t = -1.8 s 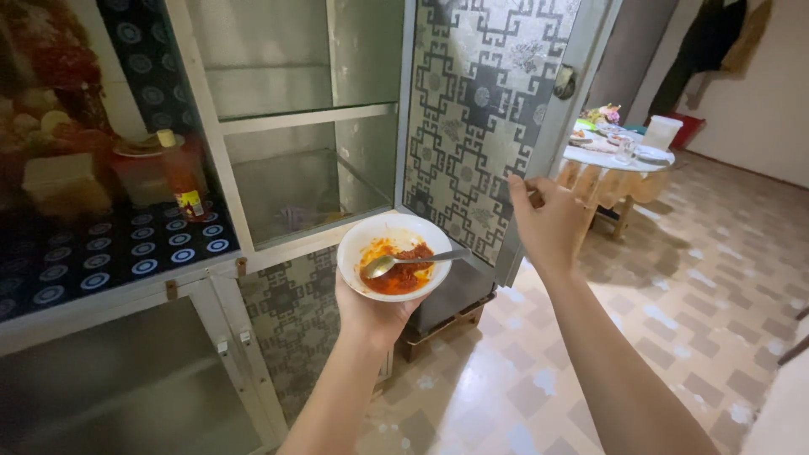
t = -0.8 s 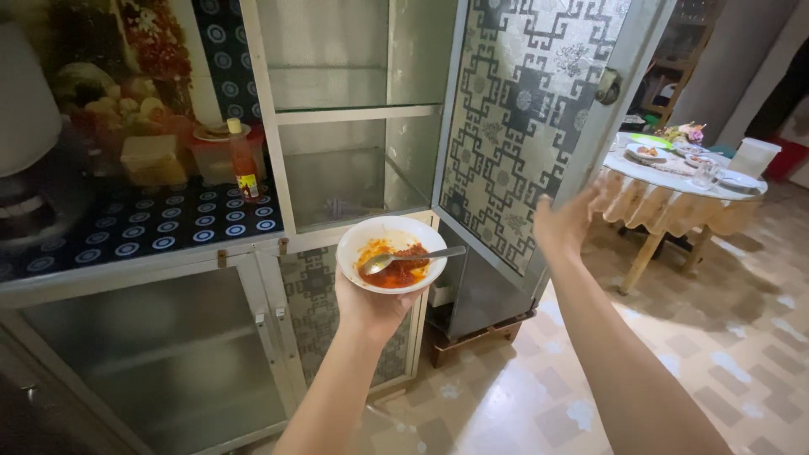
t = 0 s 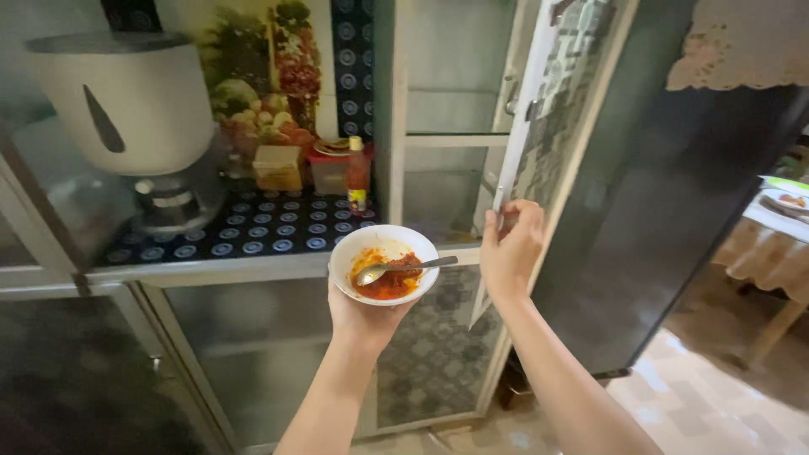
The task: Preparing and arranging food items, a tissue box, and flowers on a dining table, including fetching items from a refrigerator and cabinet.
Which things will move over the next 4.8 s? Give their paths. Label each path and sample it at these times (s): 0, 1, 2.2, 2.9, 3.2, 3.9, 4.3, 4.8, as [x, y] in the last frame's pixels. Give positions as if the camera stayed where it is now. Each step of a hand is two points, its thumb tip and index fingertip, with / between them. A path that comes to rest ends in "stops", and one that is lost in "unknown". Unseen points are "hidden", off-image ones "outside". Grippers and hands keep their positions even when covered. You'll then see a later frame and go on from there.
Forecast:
white bowl of chili sauce with spoon: [384, 265] [319, 217] [540, 284] [756, 353] outside outside outside outside
patterned glass cabinet door: [537, 133] [495, 110] [467, 152] [467, 152] hidden hidden hidden hidden
left hand: [341, 257]/[379, 238] [282, 209]/[321, 199] [507, 265]/[542, 269] [698, 308]/[739, 327] [763, 305]/[782, 323] outside outside outside
right hand: [493, 212]/[510, 210] [410, 194]/[414, 170] [603, 296]/[587, 294] outside outside outside outside outside

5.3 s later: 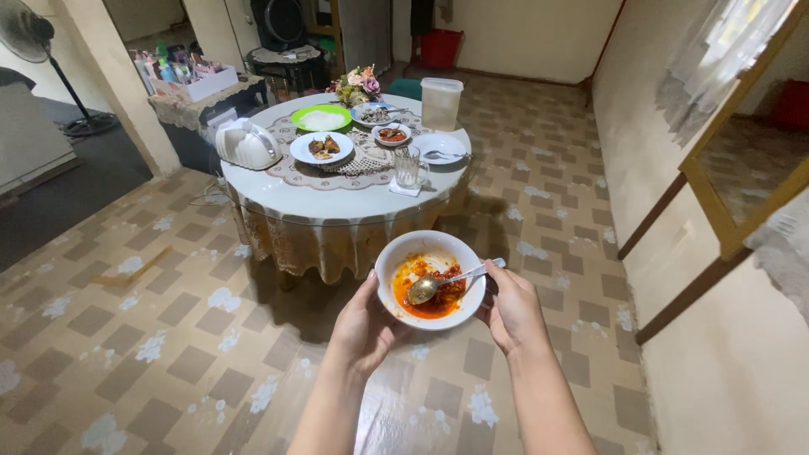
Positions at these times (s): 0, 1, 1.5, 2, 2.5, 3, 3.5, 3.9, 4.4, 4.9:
white bowl of chili sauce with spoon: [430, 279] [362, 157] [349, 136] [355, 141] [368, 152] [373, 163] [376, 161] [377, 166] stops
white plate of fried chicken: [321, 148] [321, 148] [321, 148] [321, 148] [323, 160] stops
left hand: [371, 275]/[396, 269] [327, 149]/[338, 150] [319, 124]/[329, 125] [327, 126]/[338, 130] [297, 166]/[289, 167] [303, 175]/[305, 173] [301, 176]/[303, 175] stops
right hand: [491, 265]/[476, 268] [395, 142]/[388, 145] [375, 131]/[370, 134] [375, 140]/[371, 142] [383, 153]/[381, 156] [387, 164]/[384, 166] [389, 165]/[386, 165] [388, 170]/[387, 168] [386, 169]/[387, 168] [388, 172]/[388, 175]

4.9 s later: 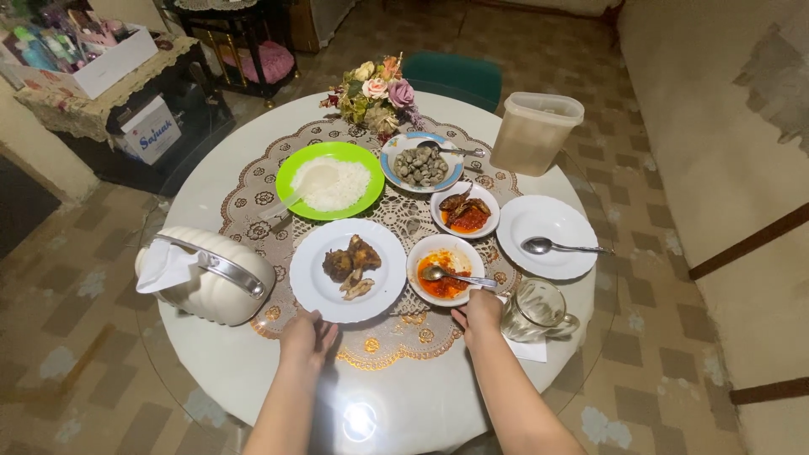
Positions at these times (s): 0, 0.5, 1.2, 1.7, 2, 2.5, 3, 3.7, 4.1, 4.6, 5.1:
small white dish of fish in red sauce: [464, 210] [464, 210] [464, 210] [464, 210] [464, 210] [467, 223] [466, 227] [471, 219] [471, 202] stops
left hand: [315, 313]/[315, 307] [316, 297]/[309, 290] [298, 232]/[299, 228] [353, 218]/[358, 215] [398, 220]/[404, 218] [411, 206]/[413, 202] [411, 191]/[410, 188] [409, 191]/[414, 194] [405, 209]/[408, 208] [407, 224]/[413, 223] [399, 228]/[406, 227]
right hand: [474, 290]/[469, 286] [468, 286]/[476, 287] [419, 218]/[408, 228] [470, 221]/[464, 220] [502, 211]/[497, 212] [502, 199]/[499, 198] [488, 199]/[482, 200] [492, 191]/[485, 190] [486, 204]/[480, 206] [474, 257]/[471, 263] [470, 247]/[469, 253]

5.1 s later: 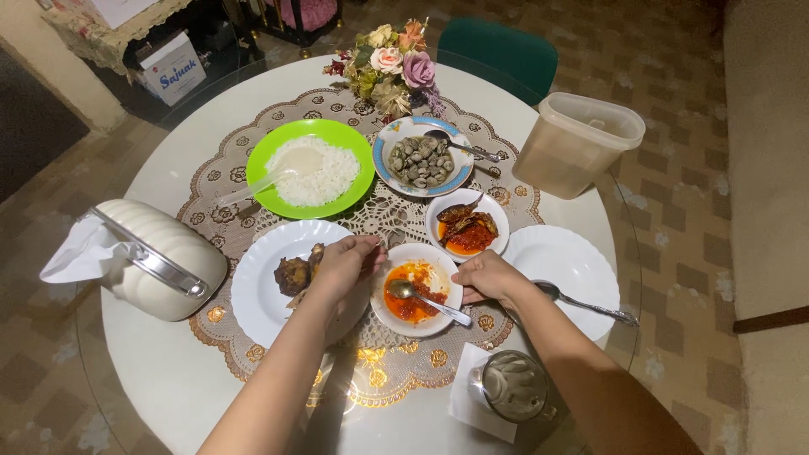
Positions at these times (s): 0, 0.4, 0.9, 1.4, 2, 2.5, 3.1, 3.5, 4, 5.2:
left hand: [369, 243]/[379, 241] [363, 242]/[374, 241] [377, 249]/[385, 249] [341, 243]/[348, 241] [247, 264]/[254, 249] [239, 248]/[251, 237] [271, 225]/[270, 209] [372, 253]/[385, 250] [365, 253]/[377, 253] [220, 314]/[229, 303]
right hand: [453, 277]/[451, 283] [453, 275]/[454, 283] [454, 270]/[456, 282] [435, 253]/[444, 261] [361, 245]/[361, 238] [366, 246]/[366, 241] [423, 234]/[422, 234] [473, 296]/[468, 302] [466, 289]/[462, 288] [318, 304]/[320, 294]

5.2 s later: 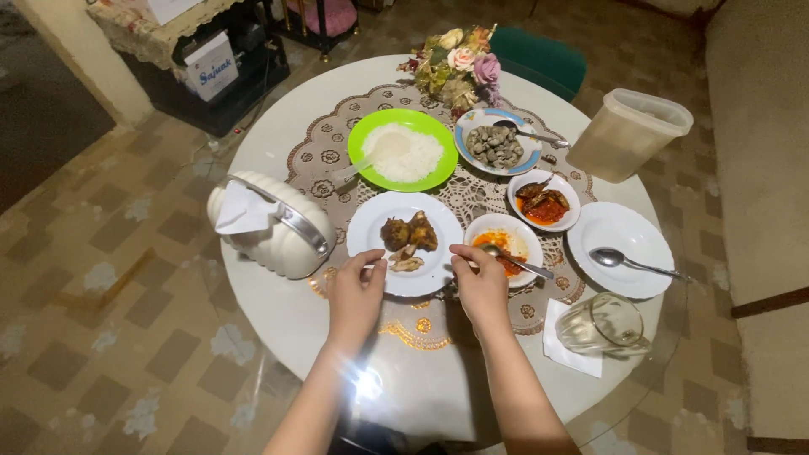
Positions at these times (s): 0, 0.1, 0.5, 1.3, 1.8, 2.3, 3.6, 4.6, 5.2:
cream ribbed tissue box: [272, 224] [272, 224] [272, 224] [263, 220] [275, 223] [286, 231] [451, 339] [422, 335] [420, 332]
left hand: [382, 261]/[380, 255] [362, 264]/[357, 253] [241, 229]/[239, 220] [215, 163]/[223, 154] [212, 169]/[222, 165] [222, 184]/[224, 184] [403, 322]/[394, 311] [370, 347]/[374, 299] [365, 340]/[365, 295]
right hand: [458, 255]/[453, 249] [436, 262]/[435, 251] [345, 243]/[350, 231] [276, 185]/[294, 176] [287, 222]/[316, 203] [275, 258]/[329, 217] [505, 408]/[532, 347] [457, 402]/[499, 341] [476, 390]/[505, 336]

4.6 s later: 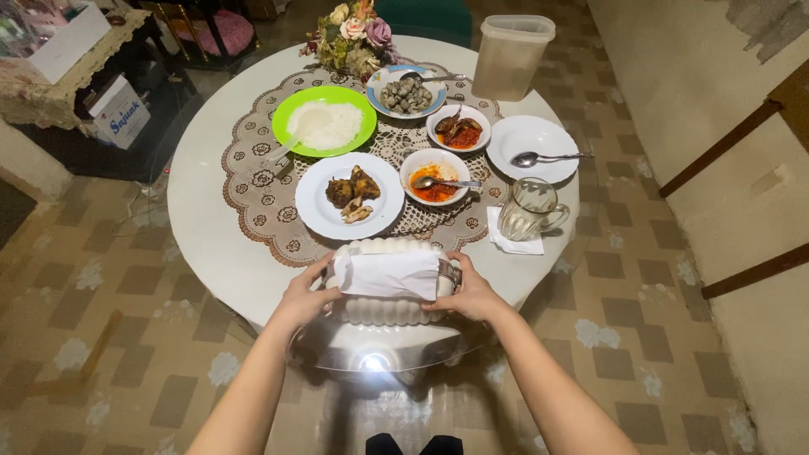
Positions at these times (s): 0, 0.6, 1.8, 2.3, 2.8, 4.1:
cream ribbed tissue box: [392, 282] [390, 280] [413, 286] [413, 286] hidden hidden
artificial flower arrangement: [350, 40] [350, 40] [350, 40] [350, 40] [350, 40] [355, 61]
left hand: [341, 292]/[333, 254] [333, 285]/[324, 251] [221, 159]/[229, 150] [235, 121]/[246, 116] [278, 72]/[287, 71] [323, 75]/[327, 80]
right hand: [428, 308]/[451, 253] [442, 296]/[455, 249] [350, 141]/[352, 137] [346, 100]/[349, 96] [359, 73]/[356, 73] [384, 77]/[389, 77]

